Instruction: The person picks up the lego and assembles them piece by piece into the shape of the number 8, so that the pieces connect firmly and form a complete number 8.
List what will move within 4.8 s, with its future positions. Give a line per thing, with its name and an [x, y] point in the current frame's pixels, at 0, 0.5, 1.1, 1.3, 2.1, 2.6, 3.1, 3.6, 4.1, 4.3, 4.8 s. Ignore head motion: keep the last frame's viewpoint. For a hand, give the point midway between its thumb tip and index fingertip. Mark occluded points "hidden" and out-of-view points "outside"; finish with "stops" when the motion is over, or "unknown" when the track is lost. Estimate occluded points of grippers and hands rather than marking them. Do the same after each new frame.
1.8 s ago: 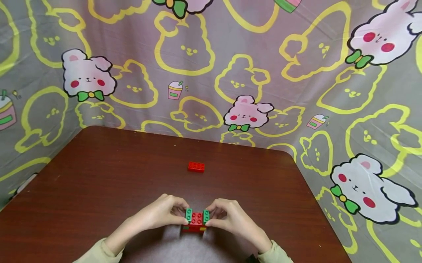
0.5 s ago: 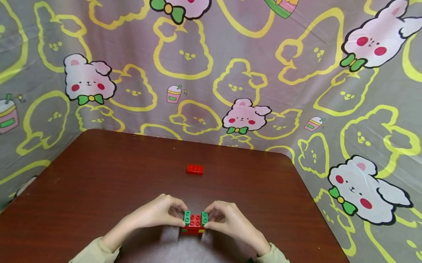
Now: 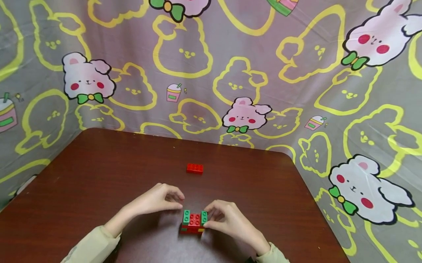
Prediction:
left hand: [182, 205] [185, 182] [186, 173] [185, 172] [187, 167] [188, 167] [189, 167] [189, 167] [189, 167] stops

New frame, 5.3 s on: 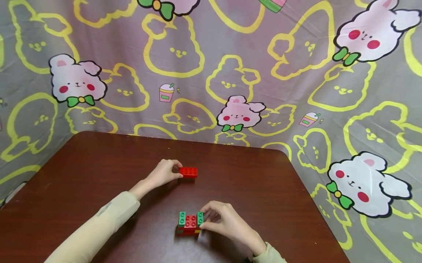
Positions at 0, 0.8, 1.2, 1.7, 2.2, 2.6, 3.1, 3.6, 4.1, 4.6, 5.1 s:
red 2x4 lego brick: [189, 172] [187, 183] [187, 189] [189, 196] [188, 202] [190, 205] [192, 210] [192, 211] [192, 213] stops
left hand: [181, 172] [179, 185] [179, 191] [180, 198] [180, 204] [181, 207] [183, 212] [183, 212] [182, 215] stops
right hand: [199, 221] [199, 221] [199, 221] [199, 222] [199, 222] [202, 216] [201, 213] [201, 214] stops

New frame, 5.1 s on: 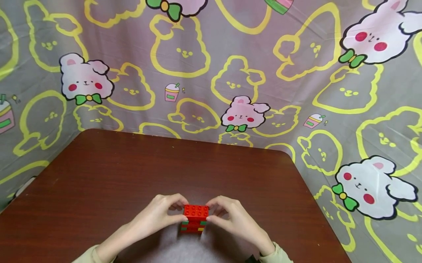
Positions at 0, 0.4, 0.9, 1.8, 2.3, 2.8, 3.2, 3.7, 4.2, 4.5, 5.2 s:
red 2x4 lego brick: [196, 212] [196, 212] [196, 213] [196, 214] [196, 214] [196, 214] [195, 215] [195, 215] [195, 214] [195, 211] [195, 197]
red, green and yellow lego assembly: [193, 226] [193, 226] [193, 226] [193, 228] [193, 228] [193, 227] [192, 227] [192, 228] [192, 227] [192, 226] [192, 216]
left hand: [188, 214] [188, 215] [186, 217] [187, 217] [186, 218] [186, 218] [185, 220] [186, 219] [186, 219] [186, 213] [187, 198]
right hand: [205, 215] [205, 214] [205, 215] [205, 216] [206, 217] [206, 217] [206, 218] [205, 218] [205, 217] [204, 214] [203, 198]

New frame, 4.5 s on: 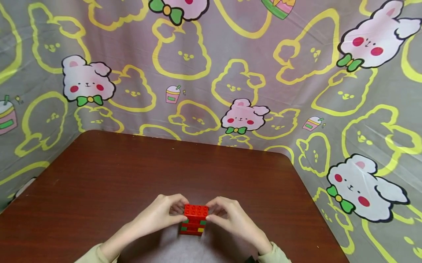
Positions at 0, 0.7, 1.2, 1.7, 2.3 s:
red 2x4 lego brick: [196, 212] [196, 198] [196, 192] [195, 191] hidden
red, green and yellow lego assembly: [193, 226] [193, 217] [194, 210] [193, 209] hidden
left hand: [187, 214] [188, 199] [185, 193] [183, 190] unknown
right hand: [205, 214] [204, 199] [204, 195] [203, 195] unknown

